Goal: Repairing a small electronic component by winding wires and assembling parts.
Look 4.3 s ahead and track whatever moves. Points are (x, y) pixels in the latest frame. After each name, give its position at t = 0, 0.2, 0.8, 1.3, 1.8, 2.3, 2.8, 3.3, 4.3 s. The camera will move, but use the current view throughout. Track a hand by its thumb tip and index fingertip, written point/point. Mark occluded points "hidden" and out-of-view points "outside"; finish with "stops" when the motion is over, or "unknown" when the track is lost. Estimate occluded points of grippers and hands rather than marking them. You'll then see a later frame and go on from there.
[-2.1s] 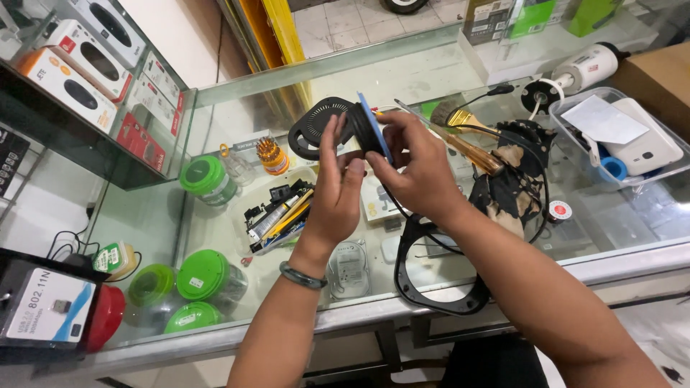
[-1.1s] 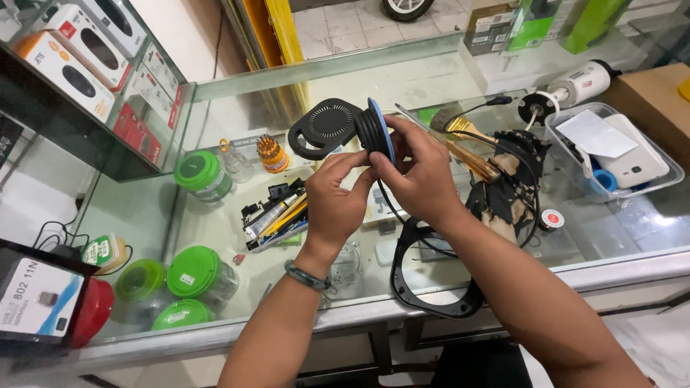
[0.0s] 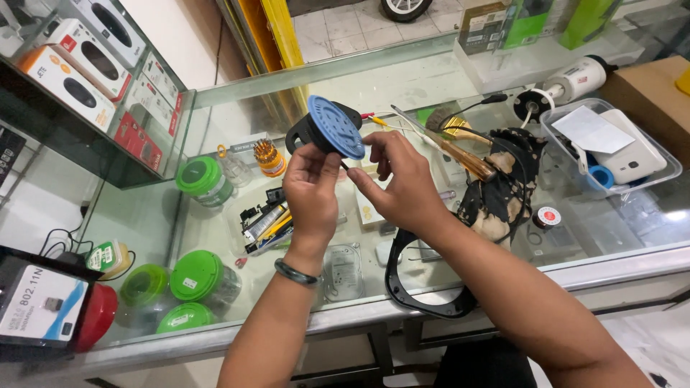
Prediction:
blue cable reel with black cord: (332, 128) (323, 127) (335, 133) (339, 133) (343, 138) (348, 139) (352, 136) (352, 134) (352, 146)
left hand: (337, 156)/(331, 149) (321, 150)/(316, 141) (321, 151)/(320, 139) (323, 149)/(326, 136) (319, 148)/(325, 135) (335, 151)/(334, 129) (344, 157)/(345, 146) (362, 159)/(352, 138) (335, 153)/(339, 135)
right hand: (353, 169)/(364, 141) (354, 173)/(362, 164) (361, 160)/(368, 167) (364, 153)/(375, 159) (361, 163)/(399, 95) (354, 168)/(347, 134) (358, 166)/(352, 129) (362, 163)/(355, 127) (345, 181)/(346, 135)

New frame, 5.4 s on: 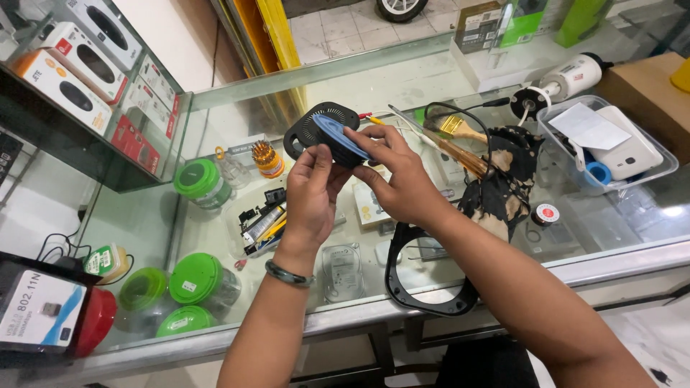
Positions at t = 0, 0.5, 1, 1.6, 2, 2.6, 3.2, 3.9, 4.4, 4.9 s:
blue cable reel with black cord: (341, 141) (343, 136) (354, 129) (367, 140) (365, 138) (362, 131) (367, 143) (381, 160) (386, 158) (379, 170)
left hand: (320, 147)/(333, 150) (337, 156)/(337, 141) (368, 170)/(344, 127) (375, 170)/(368, 147) (371, 168)/(361, 135) (365, 165)/(363, 134) (364, 169)/(350, 138) (374, 183)/(367, 140) (387, 182)/(376, 135) (395, 205)/(385, 142)
right hand: (354, 169)/(348, 128) (355, 164)/(351, 123) (366, 149)/(366, 124) (373, 144)/(379, 132) (376, 141)/(377, 132) (375, 145)/(375, 130) (372, 157)/(377, 123) (396, 117)/(379, 121) (409, 115)/(372, 132) (393, 121)/(370, 152)

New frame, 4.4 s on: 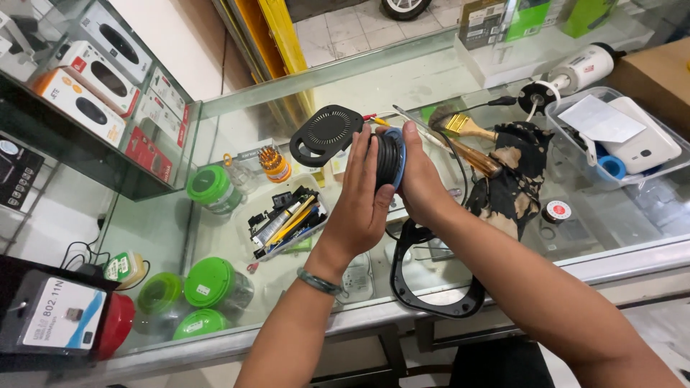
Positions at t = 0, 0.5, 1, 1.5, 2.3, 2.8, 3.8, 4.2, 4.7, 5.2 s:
blue cable reel with black cord: (388, 161) (382, 173) (378, 168) (365, 160) (358, 175) (356, 178) (354, 178) (346, 177) (346, 174) (361, 157)
left hand: (390, 185)/(377, 138) (399, 208)/(387, 145) (386, 190)/(383, 140) (390, 200)/(339, 130) (336, 153)/(338, 134) (345, 157)/(338, 145) (333, 151)/(334, 155) (323, 149)/(327, 153) (325, 148)/(316, 142) (366, 181)/(339, 128)
right hand: (410, 117)/(374, 135) (395, 123)/(374, 155) (403, 123)/(373, 152) (362, 171)/(366, 137) (374, 166)/(358, 150) (372, 166)/(356, 150) (361, 165)/(356, 139) (368, 172)/(356, 166) (363, 188)/(353, 155) (379, 170)/(370, 136)

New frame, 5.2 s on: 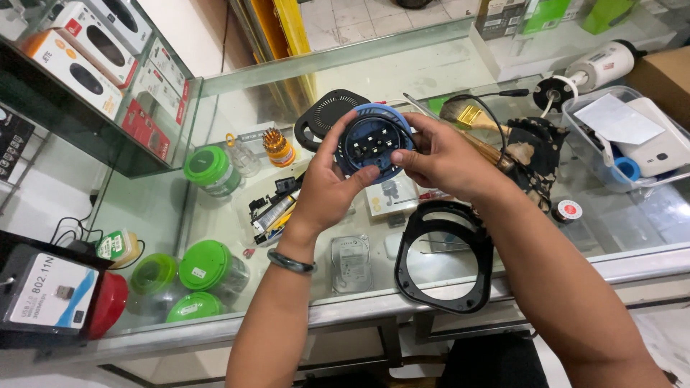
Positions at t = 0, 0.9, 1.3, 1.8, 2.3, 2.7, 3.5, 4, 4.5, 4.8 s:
blue cable reel with black cord: (374, 143) (366, 151) (366, 153) (364, 152) (362, 154) (363, 155) (356, 165) (350, 169) (355, 161) (351, 161)
left hand: (379, 169)/(353, 111) (338, 140)/(350, 120) (340, 143)/(349, 118) (348, 141)/(355, 119) (350, 142)/(354, 120) (342, 139)/(349, 120) (333, 139)/(344, 127) (333, 143)/(342, 134) (348, 152)/(348, 128) (321, 138)/(334, 126)
right hand: (392, 158)/(385, 121) (388, 146)/(392, 126) (387, 148)/(377, 118) (386, 154)/(379, 111) (385, 144)/(376, 113) (389, 147)/(376, 116) (382, 160)/(369, 170) (360, 196)/(351, 170) (366, 185)/(356, 166) (363, 189)/(357, 167)

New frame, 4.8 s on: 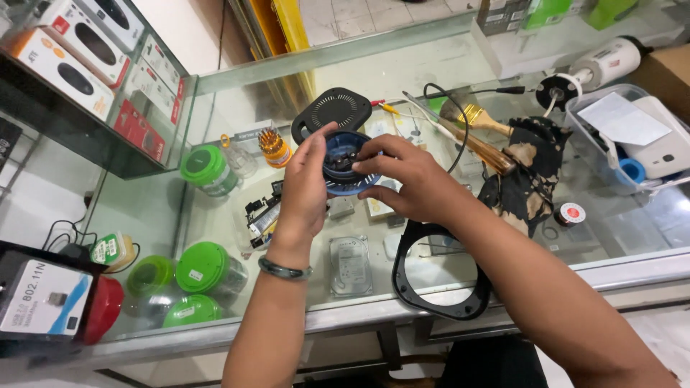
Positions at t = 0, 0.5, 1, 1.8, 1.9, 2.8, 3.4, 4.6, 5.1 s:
blue cable reel with black cord: (347, 163) (353, 153) (357, 151) (362, 152) (359, 152) (358, 147) (364, 157) (325, 146) (284, 140)
left hand: (317, 139)/(330, 125) (320, 137)/(340, 114) (335, 144)/(352, 132) (342, 155)/(355, 138) (341, 155)/(351, 137) (328, 158)/(328, 147) (357, 147)/(348, 113) (286, 141)/(293, 121) (243, 151)/(245, 130)
right hand: (360, 191)/(354, 169) (373, 158)/(373, 129) (388, 136)/(378, 120) (391, 132)/(392, 127) (388, 133)/(391, 130) (389, 141)/(390, 135) (382, 141)/(379, 135) (373, 154)/(371, 150) (415, 139)/(405, 136)

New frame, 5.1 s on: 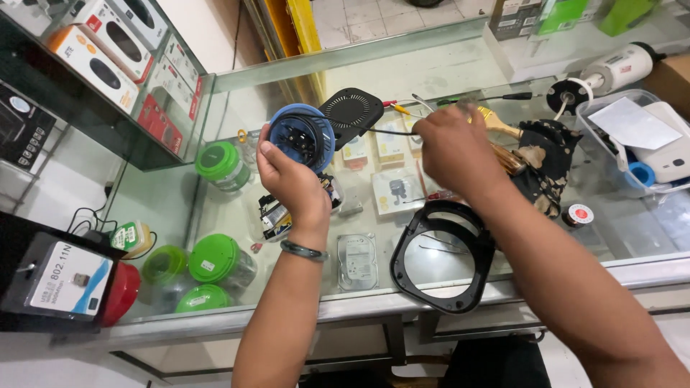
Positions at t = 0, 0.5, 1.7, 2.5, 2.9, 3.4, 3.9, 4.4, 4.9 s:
blue cable reel with black cord: (300, 138) (288, 138) (305, 131) (324, 133) (344, 131) (371, 131) (393, 139) (399, 147) (391, 133)
left hand: (261, 147)/(263, 127) (249, 151)/(253, 129) (266, 139)/(277, 123) (290, 142)/(292, 120) (318, 138)/(310, 115) (340, 140)/(338, 101) (382, 161)/(381, 121) (390, 166)/(392, 122) (400, 156)/(369, 118)
right hand: (427, 140)/(417, 137) outside (377, 125)/(388, 141) (349, 129)/(332, 98) (364, 130)/(354, 92) (401, 131)/(383, 96) (419, 132)/(402, 98) (420, 137)/(402, 112) (415, 143)/(415, 106)

